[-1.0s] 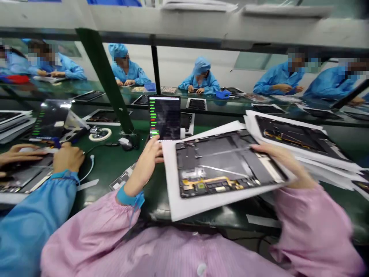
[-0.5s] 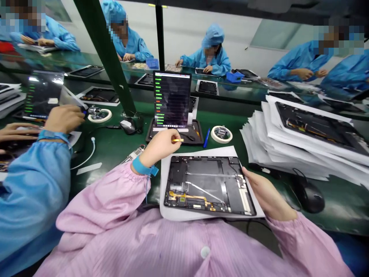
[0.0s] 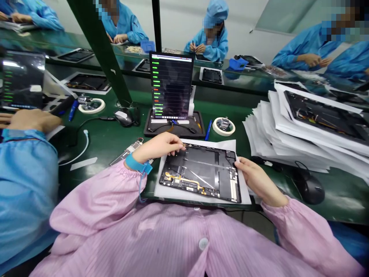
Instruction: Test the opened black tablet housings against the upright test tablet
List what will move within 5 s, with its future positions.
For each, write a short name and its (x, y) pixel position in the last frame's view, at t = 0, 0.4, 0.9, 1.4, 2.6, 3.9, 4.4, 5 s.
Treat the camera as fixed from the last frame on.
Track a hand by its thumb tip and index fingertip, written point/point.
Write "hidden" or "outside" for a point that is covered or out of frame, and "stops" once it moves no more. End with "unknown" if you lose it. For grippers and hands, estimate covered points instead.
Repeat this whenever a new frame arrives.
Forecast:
orange flex test cable: (163, 138) (152, 141) stops
black cable with plug: hidden (239, 159) (239, 159) (239, 159) hidden (244, 180) (241, 177) (239, 174)
left hand: (184, 148)/(185, 151) (184, 154)/(185, 157) (182, 159)/(185, 161) (183, 160)/(184, 162) (200, 128)/(198, 124) (218, 154)/(204, 154) (217, 151)/(205, 152) (218, 149)/(205, 151)
right hand: (234, 162)/(230, 161) (192, 161)/(193, 161) (188, 160)/(190, 161) (188, 161)/(190, 161) (195, 150)/(194, 151) (245, 181)/(240, 179) (242, 178)/(236, 175) (240, 177)/(234, 174)

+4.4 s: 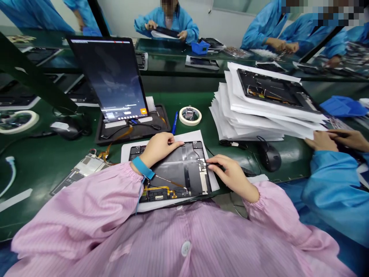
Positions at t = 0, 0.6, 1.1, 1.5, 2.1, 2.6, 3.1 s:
left hand: (183, 143)/(172, 147) (184, 141)/(172, 146) (183, 141)/(171, 146) (182, 142)/(171, 147) (183, 143)/(172, 147) (102, 114)/(101, 108) (109, 112)/(106, 104)
right hand: (209, 165)/(204, 163) (208, 164)/(204, 161) (208, 164)/(204, 157) (217, 162)/(210, 157) (208, 164)/(203, 158) stops

